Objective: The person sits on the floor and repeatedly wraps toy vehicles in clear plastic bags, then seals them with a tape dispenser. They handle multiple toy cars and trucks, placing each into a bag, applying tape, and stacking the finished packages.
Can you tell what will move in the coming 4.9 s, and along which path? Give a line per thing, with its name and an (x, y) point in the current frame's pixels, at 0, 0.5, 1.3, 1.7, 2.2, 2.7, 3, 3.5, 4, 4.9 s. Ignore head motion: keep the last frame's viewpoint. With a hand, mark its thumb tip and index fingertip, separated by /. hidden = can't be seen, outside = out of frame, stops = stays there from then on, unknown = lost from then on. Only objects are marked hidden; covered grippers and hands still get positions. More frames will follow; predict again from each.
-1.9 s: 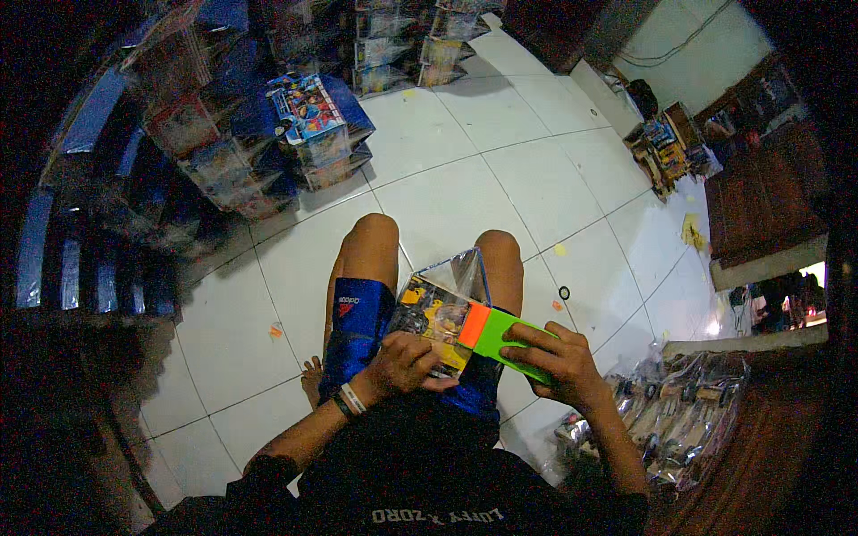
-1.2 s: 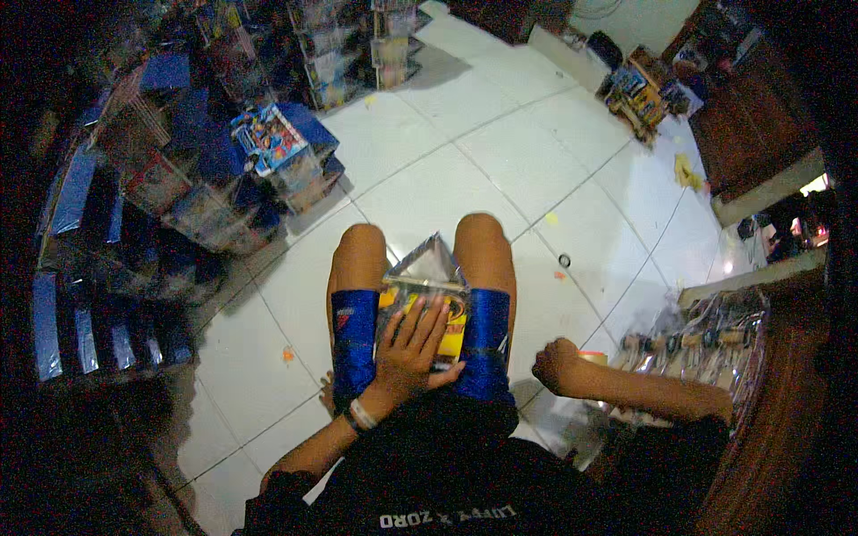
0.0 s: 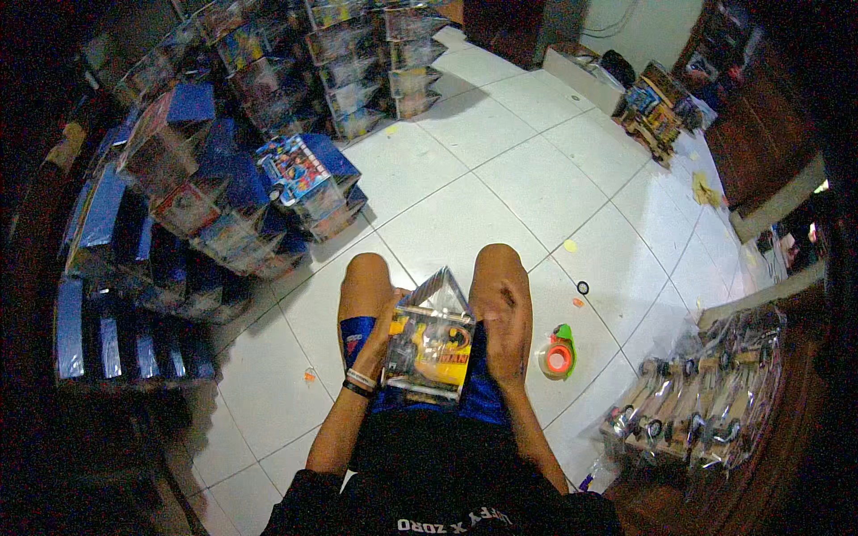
yellow Batman toy truck in clear bag: (429, 343) (434, 337) (416, 310) (408, 308) (411, 301) (422, 300) (412, 304) (420, 304) (404, 299) (407, 299)
left hand: (398, 297)/(414, 299) (393, 288)/(414, 290) (456, 364)/(464, 333) (448, 307)/(448, 286) (425, 272)/(424, 273) (453, 277)/(464, 268) (455, 274)/(469, 267) (458, 271)/(460, 253) (440, 306)/(432, 276) (430, 287)/(429, 276)
right hand: (496, 315)/(508, 291) (466, 270)/(462, 262) (439, 251)/(418, 272) (461, 226)/(428, 241) (449, 286)/(450, 275) (468, 270)/(474, 256) (437, 291)/(438, 269) (458, 298)/(460, 292) (454, 287)/(453, 277) (442, 293)/(444, 288)

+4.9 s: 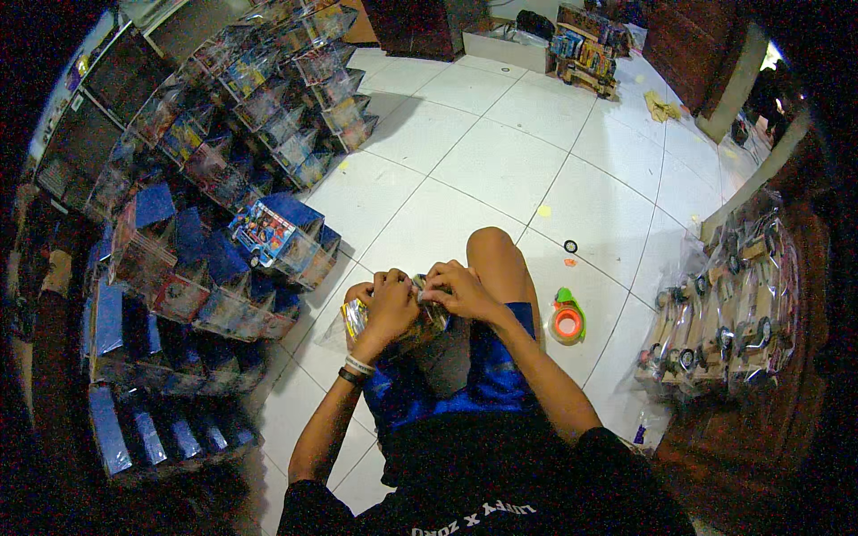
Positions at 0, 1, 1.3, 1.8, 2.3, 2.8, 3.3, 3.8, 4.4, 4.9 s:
green and orange tape dispenser: (567, 320) (567, 320) (567, 320) (567, 320) (567, 320) (570, 318) (424, 236) (406, 252) (419, 267) (454, 337)
left hand: (413, 297)/(410, 288) (414, 312)/(414, 296) (412, 307)/(409, 292) (411, 318)/(413, 293) (413, 340)/(421, 300) (430, 324)/(430, 298) (425, 332)/(427, 299) stops
right hand: (425, 299)/(427, 294) (422, 295)/(429, 291) (425, 298)/(426, 292) (426, 308)/(429, 299) (455, 276)/(458, 269) (574, 317)/(587, 317) (426, 221)/(428, 211) (389, 238)/(396, 234) (403, 255)/(413, 240) (464, 356)/(460, 323)

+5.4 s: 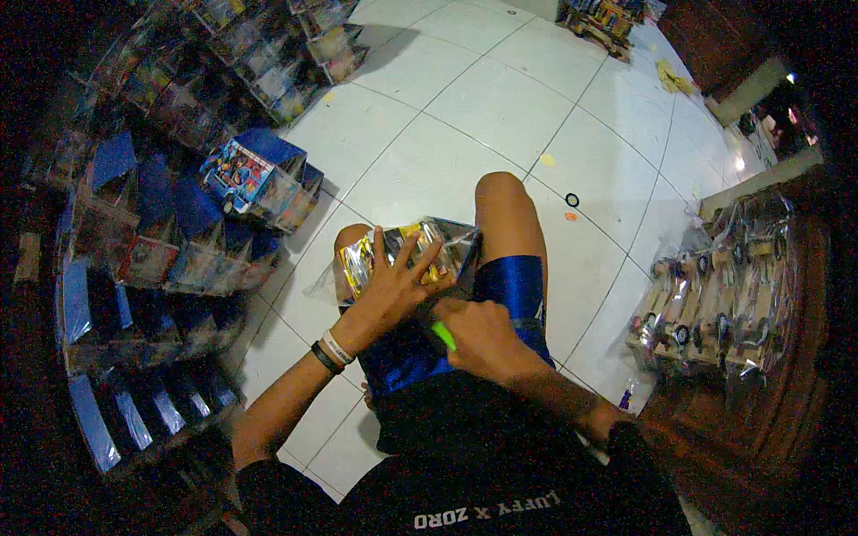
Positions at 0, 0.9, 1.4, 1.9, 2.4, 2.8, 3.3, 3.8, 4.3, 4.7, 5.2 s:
yellow Batman toy truck in clear bag: (405, 260) (395, 263) (389, 264) (420, 238) (377, 238) (382, 254) (272, 175) (199, 157) (210, 150) stops
green and orange tape dispenser: (442, 328) (574, 311) (573, 320) (581, 321) stops
left hand: (426, 291)/(454, 280) (457, 261)/(420, 219) (443, 339)/(450, 301) (410, 275)/(390, 193) (287, 120)/(237, 75) (376, 348)/(330, 309) (299, 219)/(307, 202) (228, 171)/(235, 159) (221, 176)/(235, 162) (245, 184)/(205, 184) (290, 250)/(298, 241)
right hand: (453, 344)/(442, 313) (580, 310)/(591, 304) (586, 319)/(607, 316) (506, 232)/(509, 194) (508, 231)/(485, 228) (492, 245)/(464, 241) (490, 190)/(471, 168) (563, 308)/(543, 298) (588, 319)/(570, 312) (651, 314)/(661, 305) (738, 218)/(756, 198)

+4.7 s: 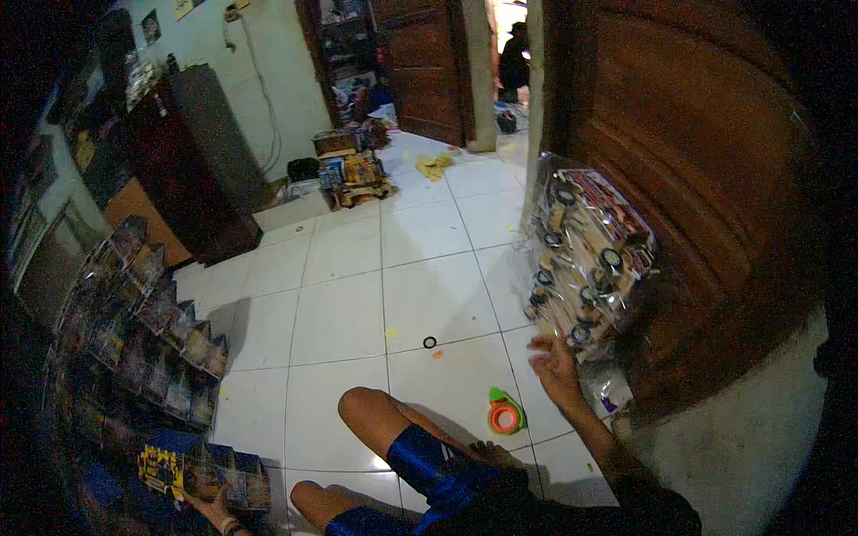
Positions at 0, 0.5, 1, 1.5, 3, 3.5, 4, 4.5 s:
Roblox toy truck in clear bag: (598, 234) (598, 234) (607, 226) (602, 197) (255, 451) (262, 443) (287, 437) (325, 508)
left hand: (205, 486)/(176, 494) (273, 521)/(275, 511) outside outside (184, 485)/(186, 485) (197, 498)/(198, 501) outside (267, 503)/(244, 499)
right hand: (531, 363)/(533, 348) (522, 227)/(521, 195) (533, 177)/(535, 177) (550, 103)/(555, 99) (344, 261)/(341, 271) (315, 252)/(311, 260) (217, 318)/(215, 320) outside

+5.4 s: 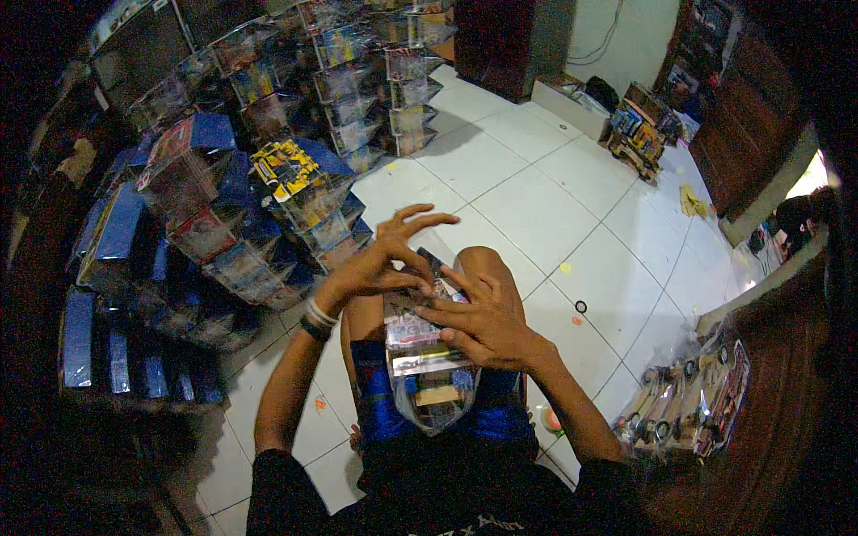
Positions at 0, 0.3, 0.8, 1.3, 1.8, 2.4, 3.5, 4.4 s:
green and orange tape dispenser: (552, 419) (552, 419) (559, 414) (554, 269) (531, 314) (521, 269) (716, 354) (644, 288)
Roblox toy truck in clear bag: (429, 351) (446, 359) (449, 352) (462, 357) (453, 355) (450, 361) (419, 348) (459, 363)
left hand: (428, 299)/(427, 289) (447, 313)/(446, 297) (452, 315)/(455, 299) (474, 306)/(488, 272) (479, 308)/(502, 241) (437, 218)/(471, 203) (389, 299)/(396, 312) (398, 305)/(449, 270)
right hand: (443, 337)/(428, 312) (485, 486)/(446, 452) (554, 412)/(574, 417) (571, 283)/(564, 248) (537, 331)/(513, 319) (547, 286)/(505, 272) (722, 366)/(713, 345) (661, 296)/(652, 248)

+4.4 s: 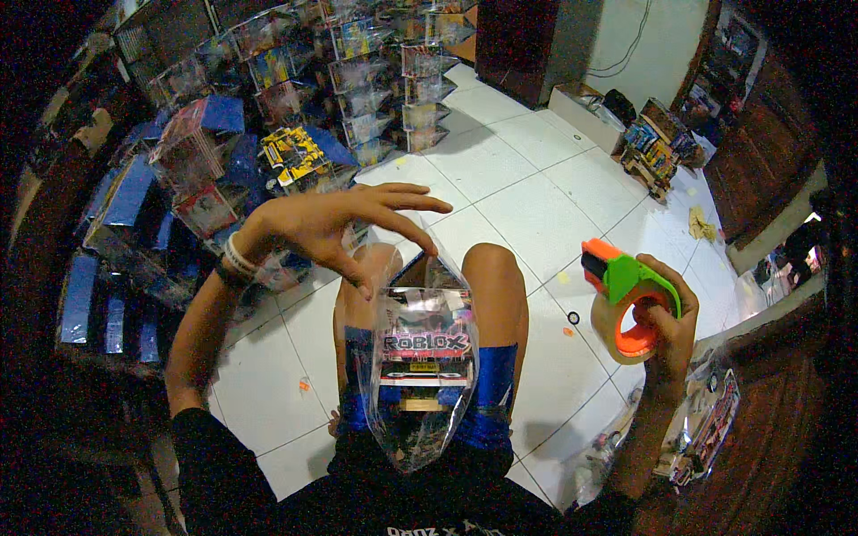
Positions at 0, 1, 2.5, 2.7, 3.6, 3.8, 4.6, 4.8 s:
green and orange tape dispenser: (630, 303) (604, 296) (584, 302) (585, 301) (414, 290) (421, 309) (503, 303) (497, 304)
left hand: (372, 292)/(424, 263) (381, 329)/(379, 311) (373, 336)/(384, 320) (364, 318)/(387, 303) (440, 291)/(465, 247) (452, 292)/(485, 252) (445, 260)/(500, 226) (449, 223)/(504, 216)
right hand: (647, 313)/(643, 263) (611, 308)/(611, 273) (589, 311)/(591, 276) (591, 312)/(592, 275) (451, 307)/(421, 276) (439, 321)/(408, 314) (550, 322)/(508, 306) (527, 322)/(483, 301)

